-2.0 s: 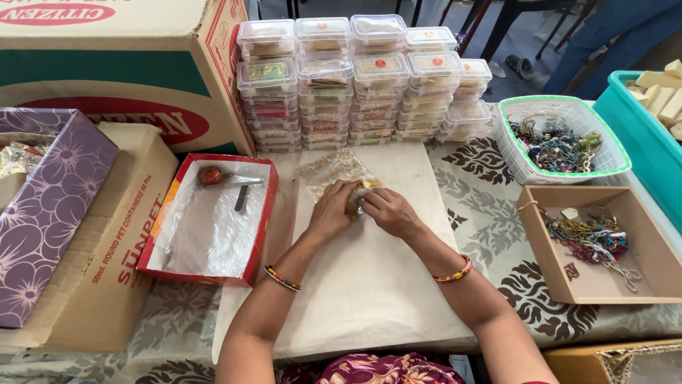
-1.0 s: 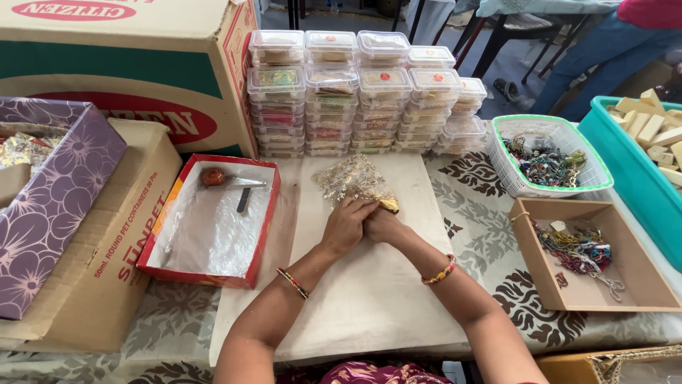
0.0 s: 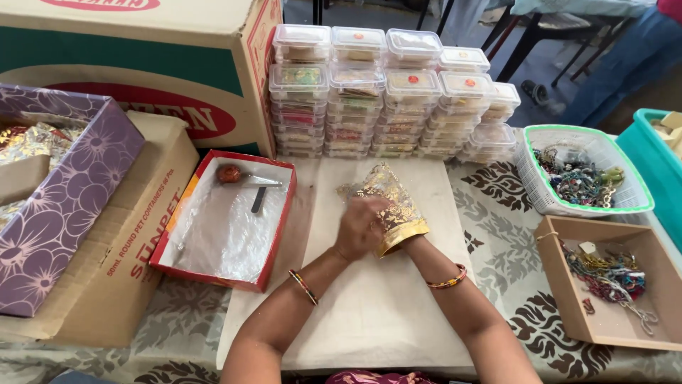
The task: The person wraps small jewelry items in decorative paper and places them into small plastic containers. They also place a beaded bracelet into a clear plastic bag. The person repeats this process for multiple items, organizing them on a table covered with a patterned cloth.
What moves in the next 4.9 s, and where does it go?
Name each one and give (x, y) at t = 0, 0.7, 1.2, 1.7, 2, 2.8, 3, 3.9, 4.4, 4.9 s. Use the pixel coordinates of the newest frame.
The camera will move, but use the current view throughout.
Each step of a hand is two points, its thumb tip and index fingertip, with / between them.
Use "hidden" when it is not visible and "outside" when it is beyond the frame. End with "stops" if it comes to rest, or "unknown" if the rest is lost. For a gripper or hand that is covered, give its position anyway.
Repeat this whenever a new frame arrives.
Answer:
gold-patterned sheer pouch: (388, 205) (372, 221) (364, 194) (366, 192) (374, 204) (372, 216) (377, 216) (382, 206) (364, 219) (392, 219)
left hand: (374, 221)/(384, 204) (333, 191)/(325, 194) (326, 190)/(328, 185) (331, 197)/(332, 190) (336, 206)/(342, 196) (335, 221)/(340, 212) (342, 213)/(340, 209) (337, 213)/(350, 209) (345, 226)/(345, 220) (345, 231)/(342, 208)
right hand: (360, 210)/(357, 194) (370, 195)/(369, 181) (398, 183)/(397, 176) (392, 189)/(398, 177) (396, 208)/(400, 191) (400, 237)/(397, 229) (399, 226)/(403, 223) (416, 204)/(412, 199) (382, 216)/(378, 212) (352, 228)/(349, 219)

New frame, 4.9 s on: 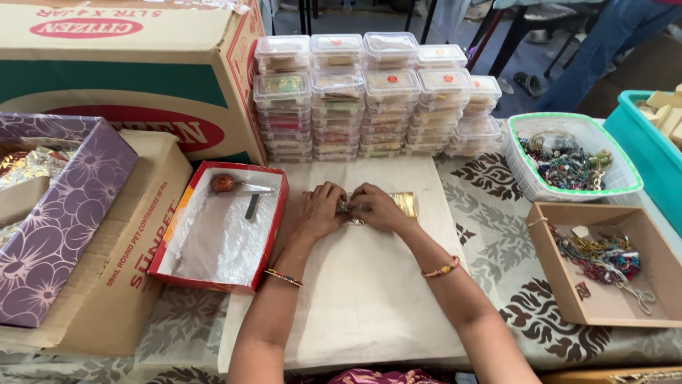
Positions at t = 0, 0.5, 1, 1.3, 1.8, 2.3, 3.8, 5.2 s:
gold-patterned sheer pouch: (392, 205) (394, 206) (394, 203) (394, 202) (360, 200) (369, 187) (378, 189) (346, 186)
left hand: (348, 219)/(343, 198) (348, 220)/(342, 201) (346, 215)/(345, 208) (345, 217)/(344, 210) (342, 201)/(343, 193) (339, 198)/(342, 181) (364, 214)/(369, 196) (352, 196)/(346, 178)
right hand: (354, 216)/(351, 208) (352, 210)/(349, 204) (357, 219)/(356, 210) (358, 211)/(358, 207) (373, 205)/(372, 196) (402, 196)/(396, 195) (392, 179)/(399, 148) (356, 207)/(350, 197)

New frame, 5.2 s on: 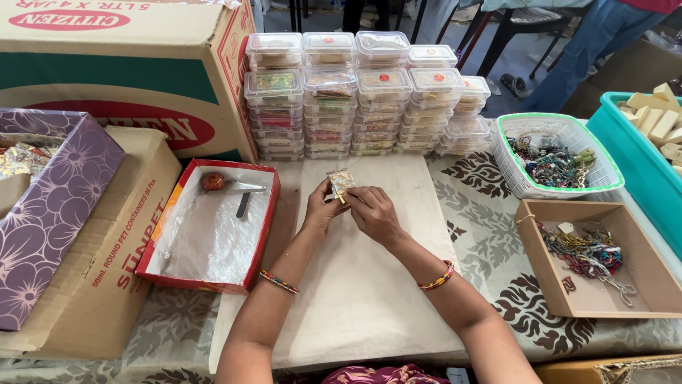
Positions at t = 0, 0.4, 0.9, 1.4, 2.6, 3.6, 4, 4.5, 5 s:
gold-patterned sheer pouch: (341, 185) (345, 189) (355, 196) (355, 214) (361, 210) (356, 208) (342, 191) (338, 171) (345, 176)
small clear plastic container: hidden hidden hidden hidden hidden hidden (475, 191) (368, 199) (365, 193)
clear plastic container lid: hidden hidden hidden hidden hidden hidden (476, 185) (368, 194) (366, 188)
left hand: (347, 195)/(341, 176) (337, 198)/(345, 183) (345, 195)/(337, 197) (351, 211)/(345, 199) (360, 211)/(361, 197) (356, 209)/(358, 195) (342, 199)/(345, 184) (339, 192)/(340, 178) (349, 204)/(346, 183)
right hand: (352, 206)/(346, 195) (359, 198)/(353, 191) (369, 185)/(366, 182) (362, 197)/(358, 192) unknown

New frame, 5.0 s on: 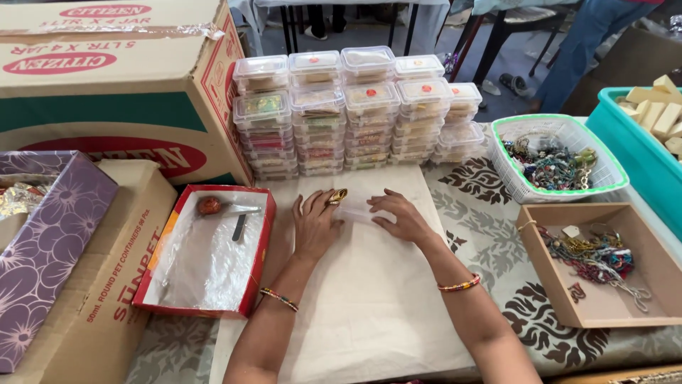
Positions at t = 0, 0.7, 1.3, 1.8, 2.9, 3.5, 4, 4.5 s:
gold-patterned sheer pouch: (336, 196) (340, 201) (337, 204) (339, 206) (350, 215) (363, 201) (356, 218) (358, 226)
small clear plastic container: (357, 212) (356, 217) (361, 219) (357, 222) (353, 224) (361, 224) (357, 225) (358, 229)
clear plastic container lid: (357, 207) (357, 212) (362, 214) (359, 216) (358, 188) stops
left hand: (341, 224)/(337, 203) (346, 226)/(341, 203) (346, 231)/(342, 212) (349, 221)/(343, 210) (350, 235)/(330, 194) (353, 241)/(333, 191) (352, 243)/(343, 204) (354, 245)/(347, 217)
right hand: (373, 221)/(372, 212) (367, 218)/(369, 206) (365, 229)/(366, 206) (363, 226)/(363, 207) (375, 208)/(375, 201) (386, 197)/(386, 191) (373, 218)/(371, 215) (372, 221)/(374, 215)

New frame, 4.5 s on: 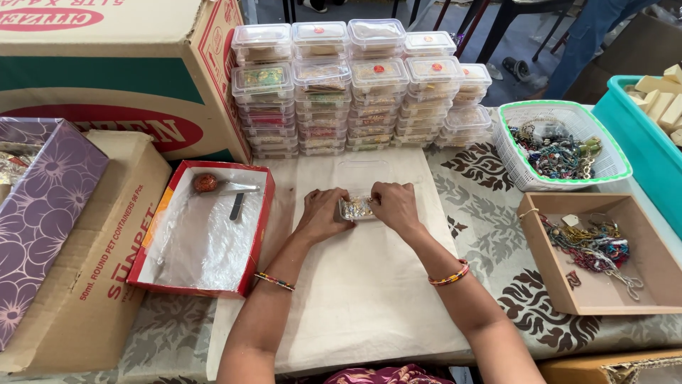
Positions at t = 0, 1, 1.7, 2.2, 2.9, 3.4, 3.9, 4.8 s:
small clear plastic container: (358, 211) (359, 209) (364, 209) (358, 201) (476, 119) (472, 111) stops
clear plastic container lid: (361, 171) (361, 171) (365, 203) (358, 194) (478, 111) (473, 104) stops
left hand: (354, 228)/(347, 199) (359, 224)/(351, 203) (357, 220)/(347, 195) (349, 203)/(345, 183) (362, 216)/(346, 171) (361, 219)/(355, 194) (361, 222)/(354, 200) (360, 215)/(353, 200)
right hand: (372, 204)/(375, 198) (371, 209)/(371, 206) (378, 224)/(367, 201) (370, 201)/(364, 183) (475, 140)/(494, 132) (481, 120)/(492, 107) (506, 124)/(516, 111) (618, 210)/(613, 203)

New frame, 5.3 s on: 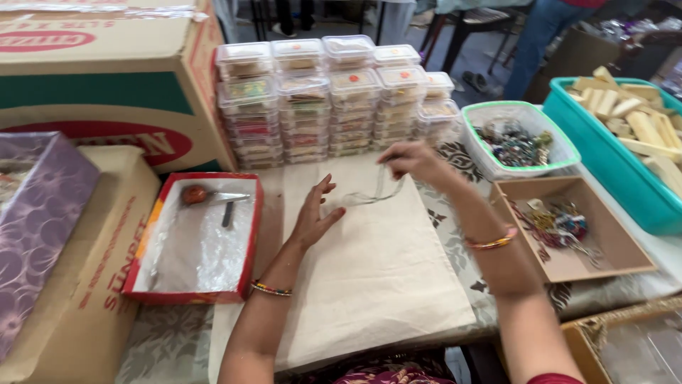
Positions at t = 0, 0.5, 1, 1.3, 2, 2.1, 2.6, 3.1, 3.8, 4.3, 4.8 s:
dark green beaded strand: (378, 192) (328, 211) (331, 201) (323, 189) (319, 184) (317, 182) (323, 187) (325, 195) stops
left hand: (344, 208)/(331, 178) (303, 177)/(308, 169) (321, 187)/(333, 192) (315, 187)/(319, 168) (318, 188)/(318, 172) (320, 195)/(321, 175) (325, 196)/(326, 180) (330, 202)/(329, 199) (327, 195)/(322, 188) stops
right hand: (388, 163)/(380, 162) (339, 183)/(339, 183) (340, 183)/(343, 180) (328, 206)/(331, 199) (329, 200)/(331, 195) (325, 206)/(325, 198) (335, 196)/(339, 190) (334, 196)/(336, 191) (335, 193)/(341, 189) (333, 193)/(334, 185) (329, 194)/(330, 190)

